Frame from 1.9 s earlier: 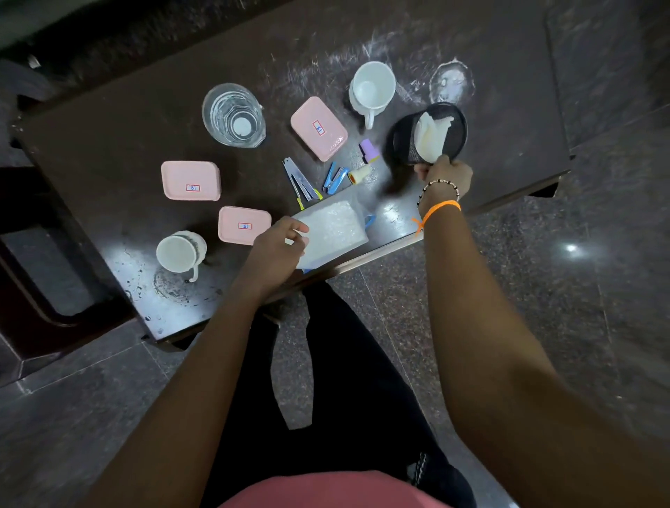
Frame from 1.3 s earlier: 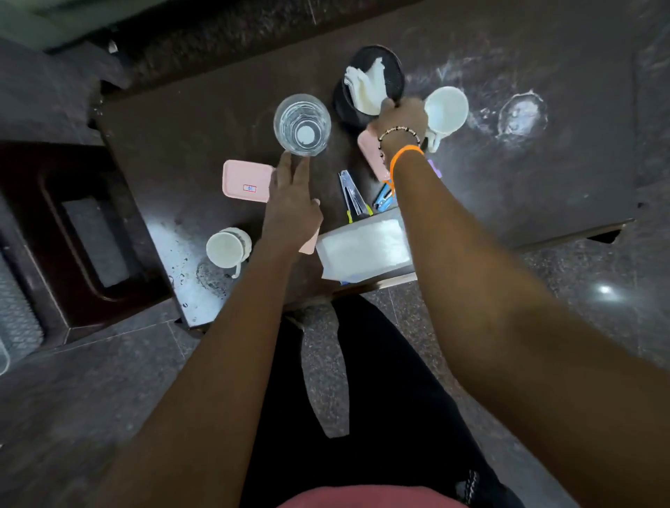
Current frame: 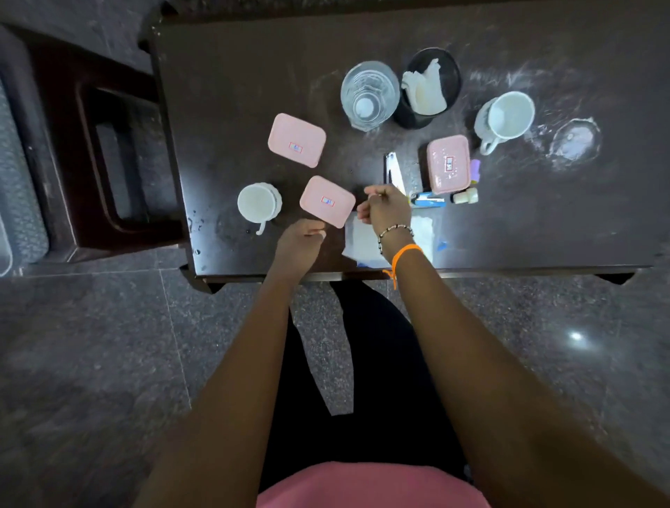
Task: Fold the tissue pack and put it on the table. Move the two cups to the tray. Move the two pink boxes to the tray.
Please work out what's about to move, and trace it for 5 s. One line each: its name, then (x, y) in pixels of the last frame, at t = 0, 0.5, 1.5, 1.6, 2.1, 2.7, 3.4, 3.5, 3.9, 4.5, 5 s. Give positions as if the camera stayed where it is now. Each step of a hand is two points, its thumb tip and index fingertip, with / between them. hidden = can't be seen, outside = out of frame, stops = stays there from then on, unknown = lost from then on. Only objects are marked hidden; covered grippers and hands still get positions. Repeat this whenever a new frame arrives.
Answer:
white ceramic cup: (259, 202) (258, 202) (401, 174) (404, 168) (370, 174) outside outside outside stops
white ceramic cup: (507, 117) (507, 117) (507, 117) (507, 116) (477, 139) (39, 185) outside outside outside stops
pink lidded box: (328, 201) (328, 201) (328, 201) (328, 201) (328, 201) (328, 201) (328, 201) (328, 201) (328, 201) (328, 201) (312, 206)
left hand: (320, 235)/(322, 229) (264, 237)/(262, 228) (384, 205)/(385, 210) (388, 198)/(389, 203) (371, 210)/(369, 215) (49, 285)/(55, 285) outside outside outside (186, 217)/(195, 222) (303, 218)/(303, 218)
right hand: (375, 205)/(365, 194) (339, 230)/(324, 225) unknown

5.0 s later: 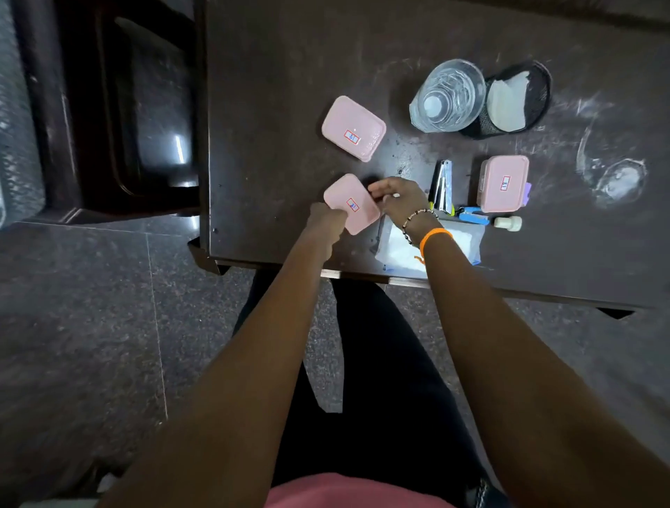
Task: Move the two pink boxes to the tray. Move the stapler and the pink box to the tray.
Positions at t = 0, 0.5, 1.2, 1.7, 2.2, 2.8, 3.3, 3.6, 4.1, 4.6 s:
pink lidded box: (352, 203) (349, 205) outside outside hidden hidden hidden hidden hidden hidden
pink lidded box: (354, 128) (345, 126) (92, 102) outside outside outside stops
left hand: (343, 216)/(340, 214) (341, 216)/(335, 226) outside outside outside outside (327, 212)/(339, 214) (407, 228)/(415, 232) (424, 212)/(444, 196) (452, 200)/(451, 194)
right hand: (394, 202)/(374, 193) (362, 149)/(362, 154) (129, 106)/(101, 90) (36, 64)/outside outside (12, 33)/outside (371, 219)/(363, 207) (470, 248)/(464, 238) (461, 255)/(463, 246) (498, 199)/(501, 216)

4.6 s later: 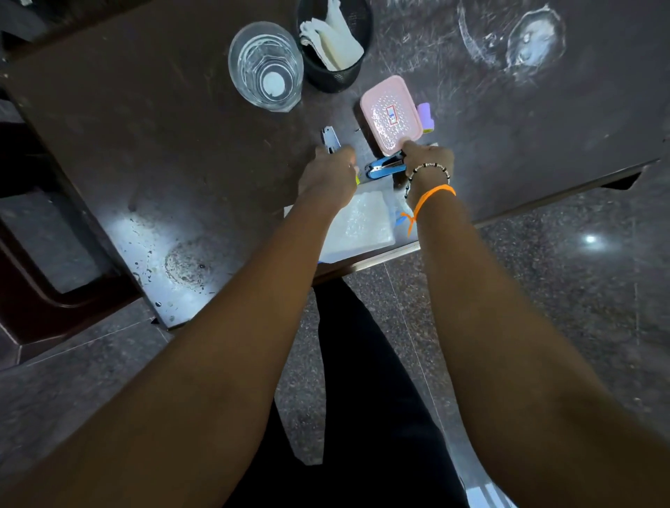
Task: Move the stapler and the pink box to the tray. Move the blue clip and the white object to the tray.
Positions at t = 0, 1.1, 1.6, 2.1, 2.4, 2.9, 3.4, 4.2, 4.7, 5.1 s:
pink lidded box: (390, 114) outside outside outside outside outside outside stops
grey and yellow stapler: (336, 149) outside outside outside outside stops
blue clip: (384, 167) (384, 167) (384, 167) (384, 167) (384, 167) (384, 167) (384, 167) (384, 167) (394, 163) (385, 146)
small white stamp: (429, 154) (429, 154) (429, 154) (429, 154) (429, 154) (429, 154) (429, 154) (429, 154) (436, 154) (423, 167)
left hand: (347, 164)/(348, 158) outside outside outside outside outside outside (307, 196)/(330, 186) (378, 184)/(400, 173) (369, 166)/(396, 149)
right hand: (401, 136)/(407, 153) outside outside outside outside outside outside (387, 170)/(373, 161) (419, 180)/(413, 155) (426, 183)/(411, 152)

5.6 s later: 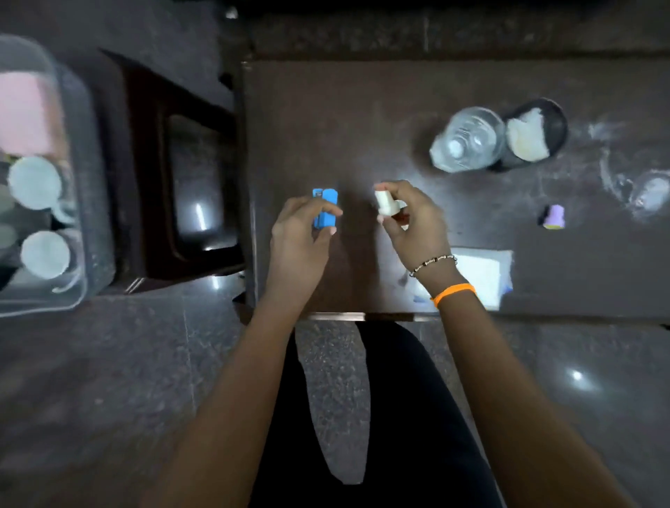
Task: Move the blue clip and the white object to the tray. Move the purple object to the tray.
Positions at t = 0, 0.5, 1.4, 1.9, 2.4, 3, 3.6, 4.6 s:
blue clip: (326, 207) outside outside outside outside stops
small white stamp: (388, 203) (96, 146) (45, 135) stops
small purple stamp: (554, 217) (554, 217) (554, 217) (554, 217) (554, 217) (554, 217) (554, 214) (55, 156)
left hand: (328, 229)/(339, 211) (6, 213)/(0, 179) outside outside outside (348, 243)/(366, 243) (451, 249)/(471, 249) (31, 228)/(23, 206)
right hand: (386, 220)/(374, 190) (52, 169)/(44, 142) outside outside outside (406, 237)/(397, 233) (521, 234)/(527, 219) (86, 161)/(75, 146)

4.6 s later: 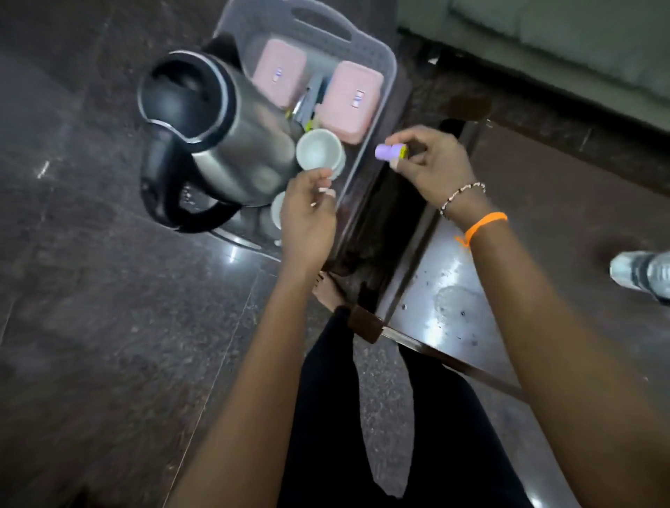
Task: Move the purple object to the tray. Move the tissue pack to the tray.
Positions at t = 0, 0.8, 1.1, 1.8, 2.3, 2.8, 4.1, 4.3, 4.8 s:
small purple stamp: (390, 152) (344, 63) (352, 62) stops
white tissue pack: (586, 383) (586, 383) (586, 383) (583, 375) (535, 356) (539, 343) (493, 278) (454, 245) (351, 60)
left hand: (328, 196)/(331, 175) (328, 151)/(323, 116) (370, 174)/(381, 156) (551, 365)/(553, 366) (554, 362)/(555, 363) (571, 344)/(580, 315) (467, 293)/(436, 243) (399, 251)/(411, 225) (323, 157)/(312, 134)
right hand: (393, 161)/(386, 145) (364, 50)/(348, 47) (431, 138)/(414, 127) (610, 383)/(626, 372) (586, 383)/(607, 392) (601, 344)/(619, 345) (549, 281)/(579, 270) (509, 260)/(502, 254) (393, 101)/(396, 65)

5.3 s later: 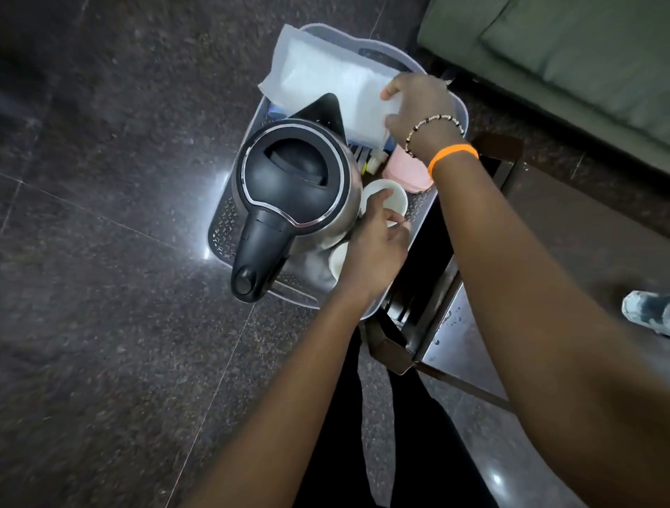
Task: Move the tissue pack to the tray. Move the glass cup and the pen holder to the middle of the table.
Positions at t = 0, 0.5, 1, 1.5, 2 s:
white tissue pack: (333, 88) (324, 85) (345, 103) (345, 103) hidden
left hand: (400, 223)/(394, 190) (399, 230)/(390, 199) (400, 245)/(400, 213) (541, 344)/(552, 319) outside
right hand: (398, 112)/(384, 90) (355, 139)/(332, 89) (399, 145)/(387, 129) (573, 354)/(565, 342) outside

